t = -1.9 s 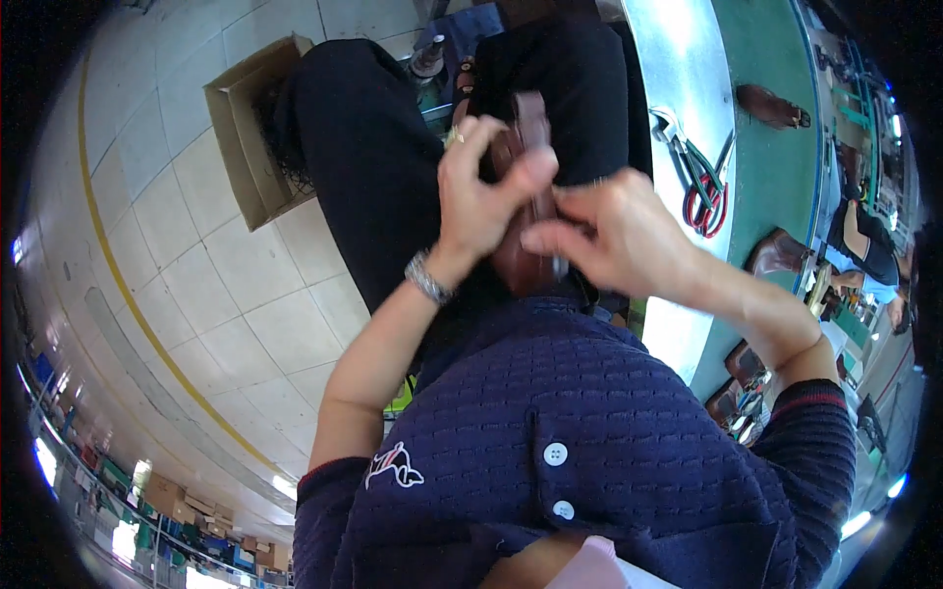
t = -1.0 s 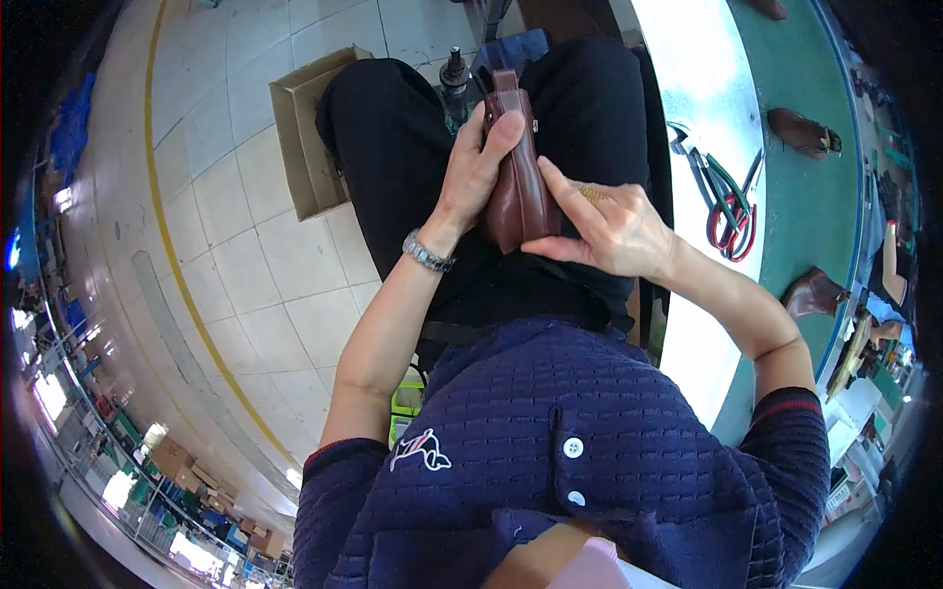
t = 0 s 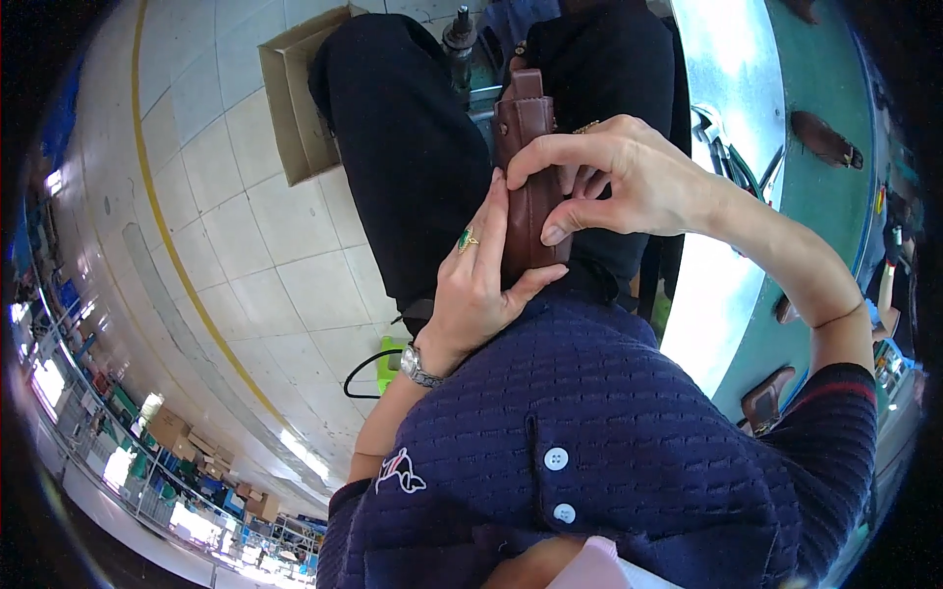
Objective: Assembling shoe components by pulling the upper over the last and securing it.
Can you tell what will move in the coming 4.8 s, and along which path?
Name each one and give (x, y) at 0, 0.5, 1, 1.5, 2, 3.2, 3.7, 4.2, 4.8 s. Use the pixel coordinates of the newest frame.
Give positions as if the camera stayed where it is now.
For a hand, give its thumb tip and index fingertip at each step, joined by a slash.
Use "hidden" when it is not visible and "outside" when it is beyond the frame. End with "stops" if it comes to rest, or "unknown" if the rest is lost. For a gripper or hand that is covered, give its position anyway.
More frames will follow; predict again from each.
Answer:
brown leather ankle boot: (530, 188) (539, 216) (541, 228) (541, 213) (526, 186) (530, 179) (501, 175) stops
green-handled lasting pliers: (721, 153) (721, 153) (721, 153) (721, 153) (721, 153) (624, 231) (581, 215) (574, 231) (560, 198)
left hand: (563, 275)/(498, 182) (558, 277)/(513, 194) (553, 276)/(517, 218) (560, 264)/(509, 194) (533, 214)/(476, 106) (547, 105)/(545, 97) (516, 108)/(529, 96) (512, 89)/(534, 88) (511, 103)/(535, 100)
right hand: (551, 234)/(519, 180) (480, 198)/(503, 169) (466, 200)/(506, 191) (476, 154)/(498, 164) (566, 178)/(547, 100) (607, 209)/(600, 253) (545, 213)/(615, 275) (538, 212)/(572, 266) (525, 200)/(554, 211)

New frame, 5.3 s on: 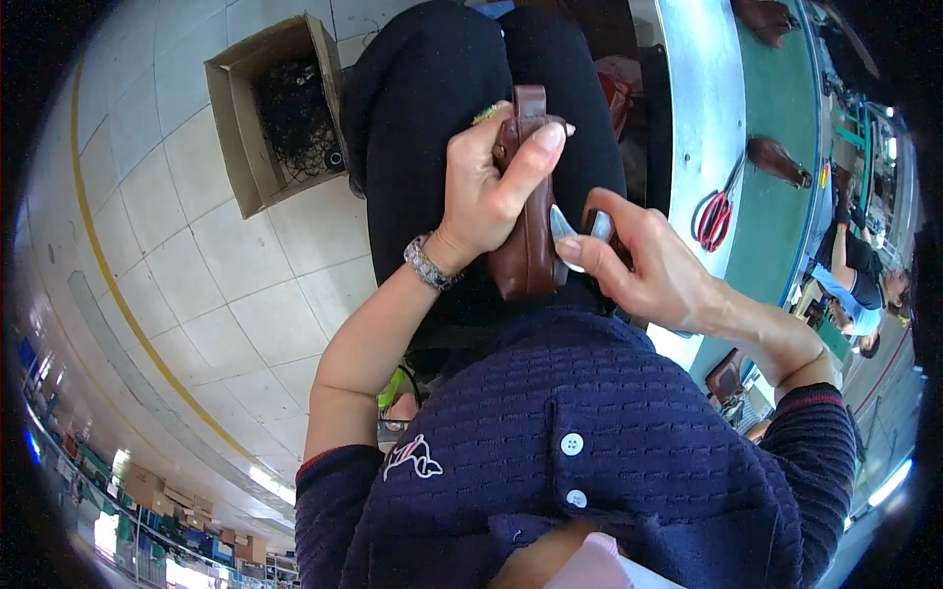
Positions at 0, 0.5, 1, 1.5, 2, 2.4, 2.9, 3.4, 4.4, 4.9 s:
brown leather ankle boot: (526, 209) (550, 230) (572, 208) (583, 260) (586, 209) (559, 239) (546, 260) (556, 220) (801, 163) (803, 134)
green-handled lasting pliers: (594, 249) (604, 249) (688, 151) (701, 162) stops
left hand: (555, 136)/(560, 133) (567, 129)/(568, 134) (572, 141)/(557, 110) (617, 239)/(576, 205) (590, 134)/(555, 90) (546, 284)/(514, 205) (566, 303)/(521, 260) (563, 300)/(520, 206) (686, 237)/(732, 115) (717, 195)/(773, 92)
right hand: (559, 251)/(587, 249) (572, 247)/(606, 230) (696, 153)/(696, 117) (601, 300)/(582, 194) (573, 221)/(595, 80) (539, 222)/(537, 197) (486, 232)/(511, 222) (593, 133)/(541, 112) (788, 86)/(722, 31) (775, 98)/(727, 35)

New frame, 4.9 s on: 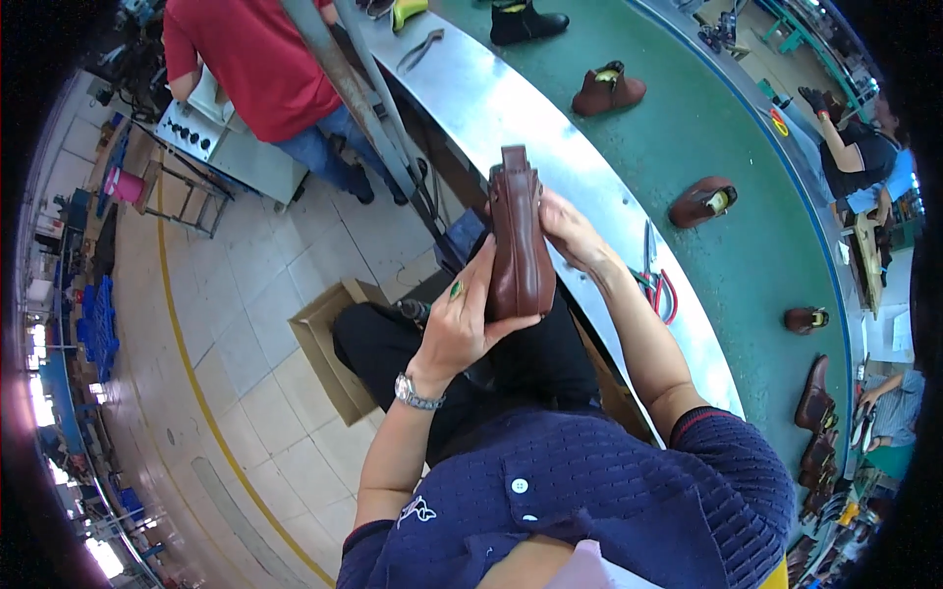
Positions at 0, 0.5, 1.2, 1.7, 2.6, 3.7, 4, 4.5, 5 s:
brown leather ankle boot: (520, 243) (544, 295) (757, 270) (725, 292) stops
brown leather ankle boot: (703, 202) (703, 202) (703, 202) (715, 199) (453, 331) (434, 352) (432, 345) stops
green-handled lasting pliers: (644, 281) (644, 281) (644, 281) (644, 281) hidden (588, 282) (483, 307) (470, 307) (465, 307)
left hand: (530, 319)/(487, 243) (498, 375)/(507, 304) (512, 322)/(511, 291) (509, 318)/(505, 284) (489, 377)/(416, 302) (412, 323)/(416, 315) (400, 328)/(387, 297) (398, 299)/(399, 280) (396, 302)/(394, 283)
right hand: (538, 210)/(507, 188) (561, 314)/(541, 245) (748, 254)/(766, 253) (741, 174)/(745, 191) (439, 259)/(430, 263) (573, 300)/(562, 270) (469, 332)/(454, 290) (440, 324)/(428, 292) (459, 331)/(433, 291)

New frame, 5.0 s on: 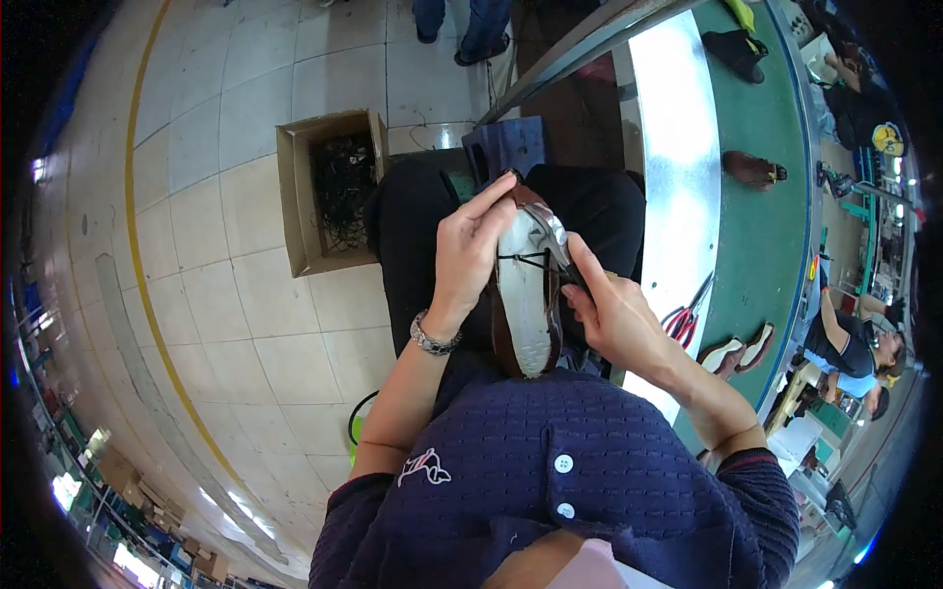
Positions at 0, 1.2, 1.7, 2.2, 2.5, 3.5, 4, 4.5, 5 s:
brown leather ankle boot: (526, 280) (513, 273) (510, 272) (499, 257) (507, 267) (515, 314) (520, 328) (518, 316) (517, 327)
green-handled lasting pliers: (560, 250) (550, 212) (587, 206) (553, 219) (660, 250) (592, 365) (579, 371) (574, 366) (578, 374)
left hand: (509, 210)/(513, 183) (503, 202)/(500, 171) (515, 263)/(470, 189) (520, 270)/(506, 231) (535, 317)/(509, 240) (535, 291)/(534, 275) (536, 298)/(536, 289) (537, 288)/(536, 283) (534, 300)/(538, 290)
right hand: (571, 291)/(570, 232) (567, 235)/(550, 167) (569, 234)/(590, 159) (570, 228)/(540, 166) (617, 274)/(655, 183) (575, 389)/(569, 372) (557, 368)/(585, 389) (551, 365)/(580, 385) (553, 362)/(581, 390)

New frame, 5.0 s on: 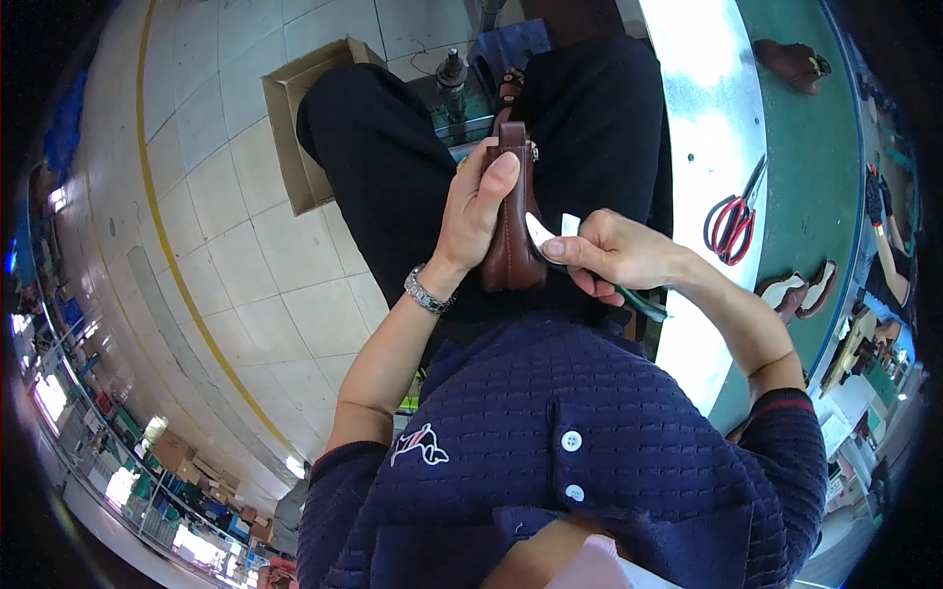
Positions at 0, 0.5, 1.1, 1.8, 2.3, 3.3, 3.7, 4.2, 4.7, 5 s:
brown leather ankle boot: (513, 218) (515, 195) (562, 213) (547, 212) (518, 212) (521, 189) (524, 219) (532, 202) (518, 202) (500, 218)
green-handled lasting pliers: (582, 258) (644, 168) (709, 149) stops
left hand: (506, 156)/(523, 156) (504, 132)/(521, 140) (588, 168)/(558, 145) (572, 165)/(550, 144) (527, 152)/(526, 135) (529, 242)/(493, 166) (546, 261)/(513, 222) (552, 262)/(515, 193) (519, 193)/(489, 123) (473, 181)/(471, 144)
right hand: (547, 244)/(599, 294) (615, 151)/(633, 195) (584, 235)/(585, 231) (560, 224)/(590, 237) (517, 129)/(513, 122) (483, 155)/(492, 101) (458, 184)/(490, 178) (483, 120)/(481, 133) (518, 171)/(508, 127) (493, 170)/(493, 145)

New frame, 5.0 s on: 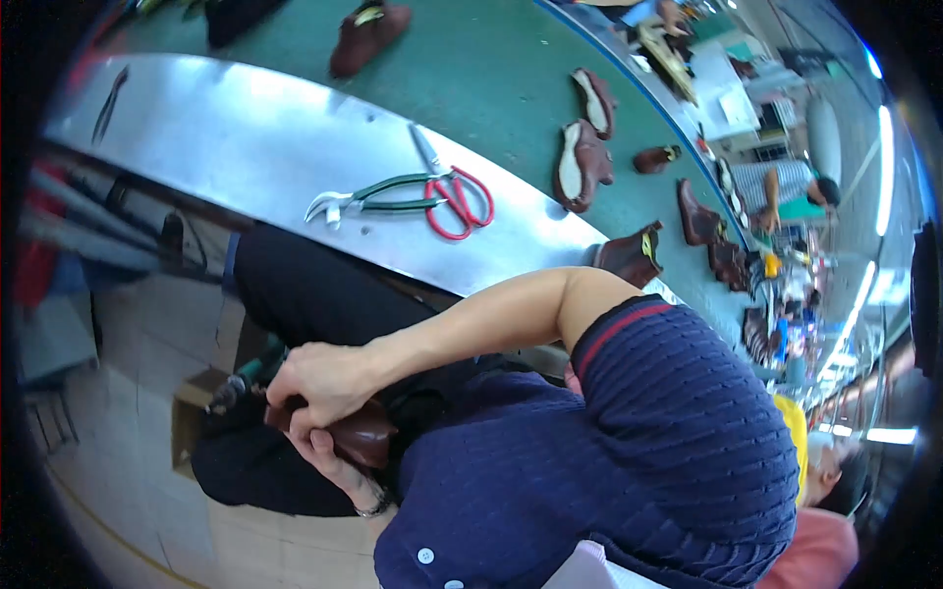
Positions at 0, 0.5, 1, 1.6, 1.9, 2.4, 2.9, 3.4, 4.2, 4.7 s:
brown leather ankle boot: (342, 427) (312, 429) (316, 428) (331, 426) (330, 424) (324, 424) (285, 426) (284, 418) stops
red-handled scissors: (449, 193) (449, 193) (449, 193) (449, 193) (449, 193) (449, 193) (449, 193) (449, 193) (525, 178) (328, 434)
left hand: (308, 433)/(290, 401) (282, 430)/(280, 393) (287, 433)/(287, 397) (283, 418)/(298, 390) (285, 415)/(303, 393) (270, 423)/(284, 388) (222, 436)/(227, 394) (250, 450)/(242, 414) (284, 444)/(291, 444) (285, 445)/(291, 440)
right hand: (299, 431)/(286, 413) (318, 451)/(275, 377) (368, 464)/(317, 409) (395, 455)/(340, 402) (385, 444)/(339, 399) (370, 444)/(299, 374) (352, 446)/(288, 384) (361, 304)/(341, 281) (527, 191)/(518, 185) (319, 416)/(374, 442)

